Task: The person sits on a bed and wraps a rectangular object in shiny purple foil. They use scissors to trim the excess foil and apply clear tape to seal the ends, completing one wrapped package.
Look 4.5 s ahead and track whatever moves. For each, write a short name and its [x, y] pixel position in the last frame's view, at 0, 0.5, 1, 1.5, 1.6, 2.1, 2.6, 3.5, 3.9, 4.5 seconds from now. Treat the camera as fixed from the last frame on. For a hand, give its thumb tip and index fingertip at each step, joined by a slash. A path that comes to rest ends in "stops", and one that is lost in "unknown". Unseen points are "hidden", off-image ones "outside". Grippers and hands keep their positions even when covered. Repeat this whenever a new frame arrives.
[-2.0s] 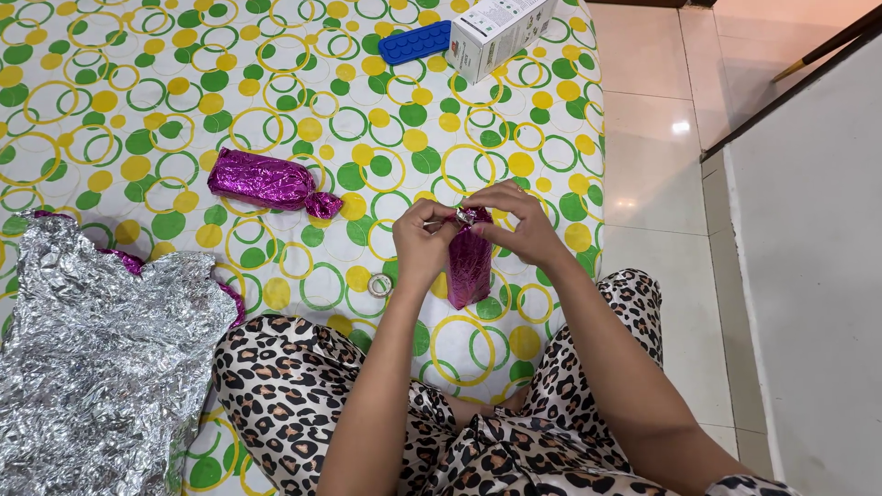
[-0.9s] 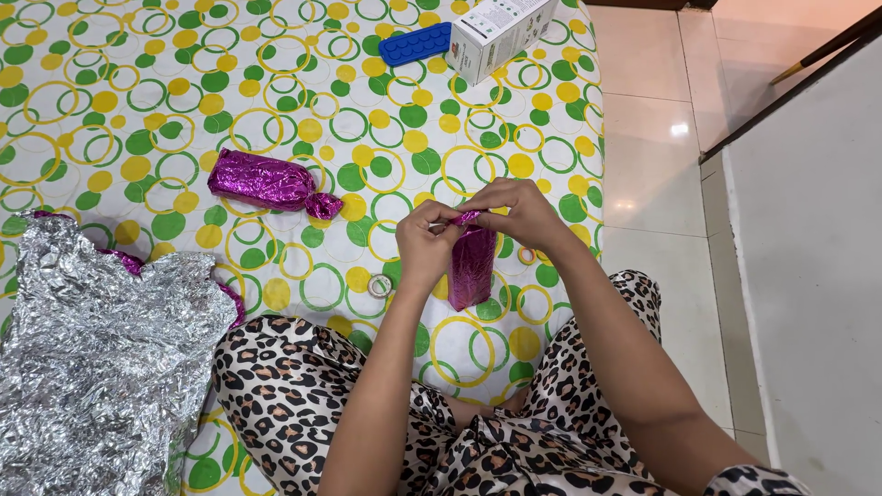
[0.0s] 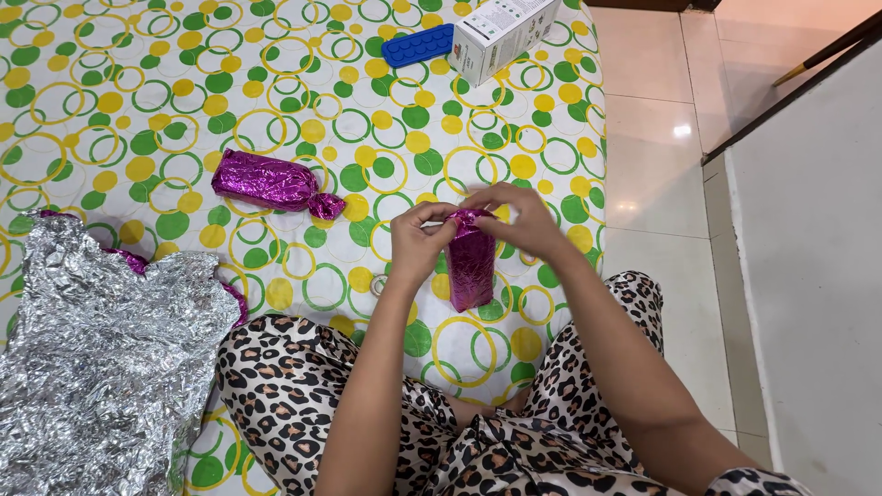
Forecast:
left hand: [456, 221]/[457, 211] [461, 219]/[463, 210] [472, 223]/[474, 209] [467, 222]/[467, 216] [470, 225]/[472, 219] [469, 234]/[471, 210] [466, 236]/[470, 221] [463, 245]/[454, 216] [462, 246]/[457, 223] [458, 240]/[465, 221]
right hand: [479, 223]/[475, 190] [491, 220]/[479, 209] [487, 220]/[480, 209] [485, 232]/[478, 211] [486, 225]/[480, 210] [488, 223]/[484, 212] [491, 227]/[480, 215] [477, 248]/[476, 225] [476, 251]/[482, 204] [475, 246]/[473, 218]

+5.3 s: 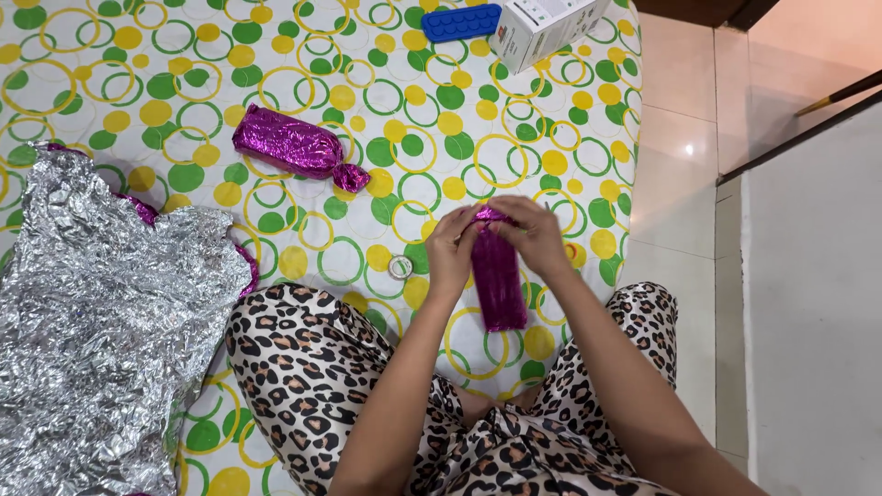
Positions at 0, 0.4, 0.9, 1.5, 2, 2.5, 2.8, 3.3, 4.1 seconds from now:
purple foil-wrapped rectangular box: [498, 271] [493, 288] [496, 291] [498, 288] [486, 268] [485, 272] [480, 273] [484, 280] [495, 283]
small clear tape roll: [400, 267] [400, 267] [400, 267] [411, 218] [518, 223] [478, 232] [482, 229] [475, 240] [473, 237]
left hand: [479, 226]/[477, 205] [470, 236]/[465, 224] [466, 233]/[460, 215] [471, 240]/[464, 219] [455, 224]/[448, 213] [453, 234]/[448, 223] [449, 232]/[444, 213] [474, 236]/[460, 242] [476, 248]/[465, 236]
right hand: [495, 229]/[493, 205] [480, 235]/[478, 222] [422, 242]/[417, 228] [418, 232]/[417, 219] [525, 231]/[524, 219] [484, 241]/[490, 230] [480, 242]/[489, 230] [475, 245]/[482, 238] [474, 240]/[473, 225]

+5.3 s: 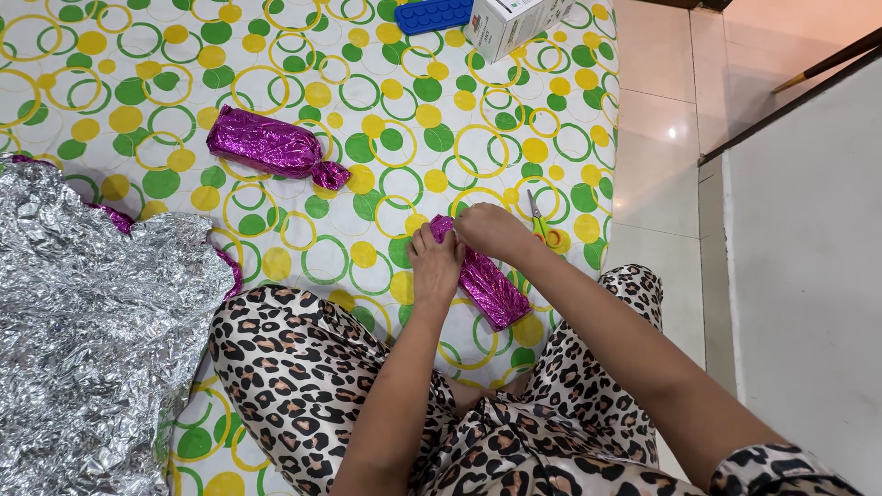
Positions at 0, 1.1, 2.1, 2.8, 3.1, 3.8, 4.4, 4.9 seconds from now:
right hand: [465, 236]/[469, 235] [462, 234]/[457, 225] [465, 236]/[470, 233] [476, 217]/[479, 216] [479, 213]/[480, 214] [482, 222]/[477, 223] [475, 231]/[470, 223] [476, 223]/[471, 222]

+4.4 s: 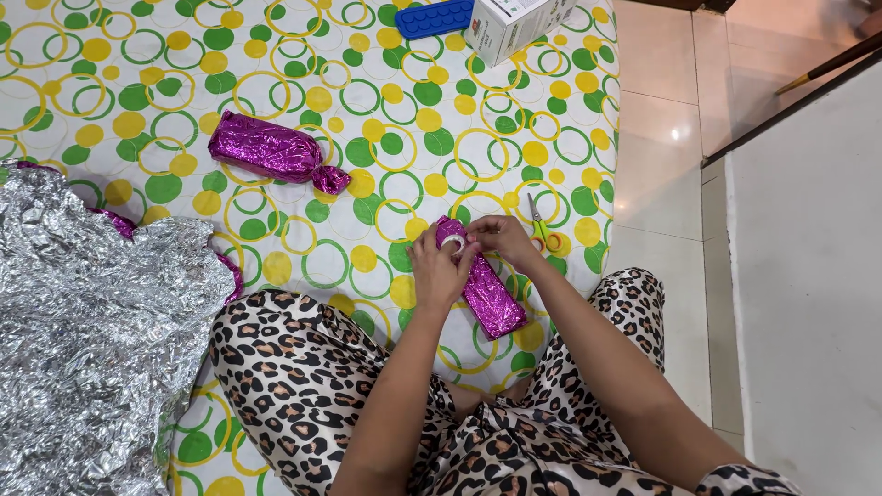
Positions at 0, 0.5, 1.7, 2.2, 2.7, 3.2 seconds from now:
yellow-green and orange scissors: [540, 226] [540, 226] [539, 227] [505, 246] [481, 231] [485, 264]
left hand: [472, 251]/[457, 250] [459, 249]/[451, 246] [455, 244]/[451, 237] [454, 238]/[450, 237] [454, 237]/[452, 235] [431, 222]/[442, 218]
right hand: [474, 236]/[468, 229] [475, 228]/[470, 227] [533, 246]/[552, 237] [517, 261]/[509, 246] [476, 241]/[480, 221] [483, 281]/[479, 256]

